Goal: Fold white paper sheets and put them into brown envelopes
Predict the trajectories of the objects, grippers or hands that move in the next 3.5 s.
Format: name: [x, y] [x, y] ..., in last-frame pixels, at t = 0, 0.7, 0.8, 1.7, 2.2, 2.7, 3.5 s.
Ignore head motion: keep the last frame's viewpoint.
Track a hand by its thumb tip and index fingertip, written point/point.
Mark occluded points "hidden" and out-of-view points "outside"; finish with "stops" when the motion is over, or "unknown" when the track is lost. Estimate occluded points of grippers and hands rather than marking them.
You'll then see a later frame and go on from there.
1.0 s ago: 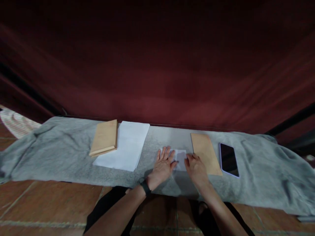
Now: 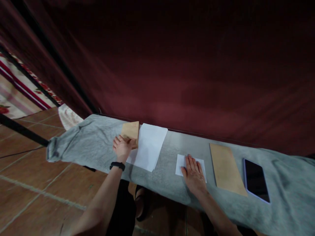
folded white paper: [190, 168] [191, 168] [191, 168] [198, 173] stops
brown envelope: [129, 134] [132, 128] [134, 127] [183, 147] [188, 150] [186, 159] [185, 161]
left hand: [135, 140]/[123, 137] [137, 139]/[134, 139] [137, 139]/[134, 139] [190, 162]/[185, 161] [191, 168]/[193, 150] [185, 175]/[193, 152] [187, 177]/[193, 152]
right hand: [184, 169]/[186, 158] [183, 168]/[185, 158] [183, 167]/[185, 158] [197, 157]/[193, 155] [199, 159]/[194, 156] [201, 163]/[199, 161] [208, 162]/[208, 158]

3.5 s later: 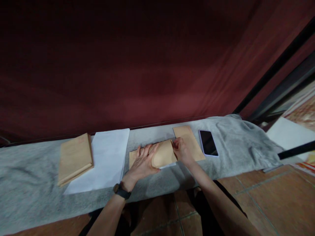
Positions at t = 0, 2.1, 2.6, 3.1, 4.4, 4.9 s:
folded white paper: [166, 166] [166, 166] [166, 166] [159, 160] [168, 147] [165, 148]
brown envelope: [153, 156] [156, 162] [155, 162] [136, 154] stops
left hand: [159, 171]/[158, 144] [153, 173]/[160, 151] [154, 172]/[160, 152] [136, 163]/[137, 142] [136, 164]/[133, 142] [140, 166]/[138, 142]

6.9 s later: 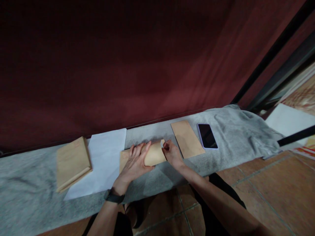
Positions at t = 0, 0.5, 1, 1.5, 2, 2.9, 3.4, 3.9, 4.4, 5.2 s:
brown envelope: [143, 156] [143, 156] [147, 151] [151, 141] [157, 150] stops
left hand: [153, 165]/[150, 142] [153, 166]/[150, 143] [153, 161]/[147, 141] [154, 155]/[152, 151] [154, 164]/[152, 160] [162, 146]/[163, 137] [166, 148]/[167, 139] [170, 163]/[170, 152] [177, 183]/[176, 164] [162, 177]/[167, 172]

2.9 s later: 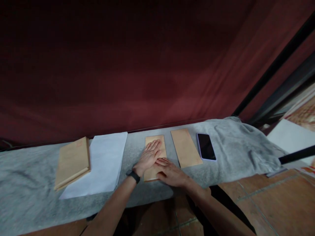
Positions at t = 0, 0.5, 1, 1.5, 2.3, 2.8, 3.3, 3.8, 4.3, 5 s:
left hand: [160, 152]/[162, 144] [164, 155]/[166, 146] [167, 171]/[168, 159] [172, 192]/[172, 172] [157, 184]/[163, 180] [158, 158]/[159, 148] [160, 162]/[158, 150] [159, 171]/[161, 159] [160, 184]/[161, 169] [153, 176]/[160, 166]
right hand: [157, 175]/[151, 167] [157, 173]/[157, 178] [164, 155]/[160, 156] [158, 154]/[156, 145] [158, 168]/[156, 156] [159, 173]/[155, 166] [160, 148]/[160, 141] [163, 157]/[162, 149] [164, 178]/[161, 167] [163, 182]/[159, 173]

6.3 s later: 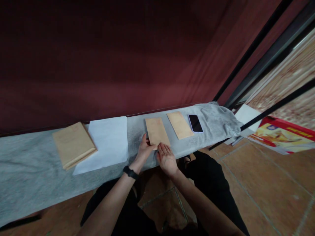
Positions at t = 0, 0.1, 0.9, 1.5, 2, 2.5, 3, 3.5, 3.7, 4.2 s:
left hand: [156, 146]/[149, 134] [157, 146]/[149, 134] [161, 146]/[152, 137] [159, 149]/[162, 147] [174, 160]/[173, 146] [174, 161]/[173, 147] [171, 164]/[173, 151] [164, 146]/[166, 139] [162, 147]/[164, 138] [167, 128]/[164, 122]
right hand: [157, 154]/[158, 146] [157, 152]/[158, 145] [164, 144]/[166, 148] [164, 144]/[161, 138] [159, 129]/[161, 123] [161, 134]/[161, 128] [164, 144]/[162, 137] [166, 155]/[164, 145] [167, 159]/[165, 147] [166, 159]/[166, 147]

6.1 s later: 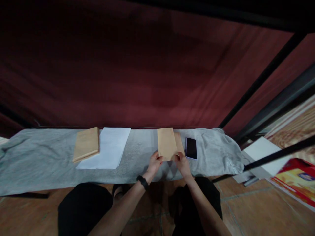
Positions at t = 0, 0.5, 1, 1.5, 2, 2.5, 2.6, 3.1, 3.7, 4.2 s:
brown envelope: [167, 144] [174, 145] [174, 144] [175, 144] [175, 144] [175, 144] [175, 145] [174, 144] [174, 147] [174, 147]
left hand: [164, 156]/[164, 154] [169, 156]/[167, 149] [170, 157]/[166, 148] [172, 161]/[173, 154] [170, 162]/[173, 156] [170, 162]/[174, 158] [171, 162]/[175, 158] [170, 165]/[173, 159] [122, 156]/[115, 152] [119, 157]/[118, 156]
right hand: [176, 156]/[175, 155] [183, 156]/[184, 153] [182, 156]/[184, 154] [181, 160]/[184, 157] [182, 159]/[184, 159] [179, 158]/[184, 158] [179, 157]/[183, 158] [177, 153]/[180, 156] [157, 162]/[155, 160] [153, 163]/[148, 162]

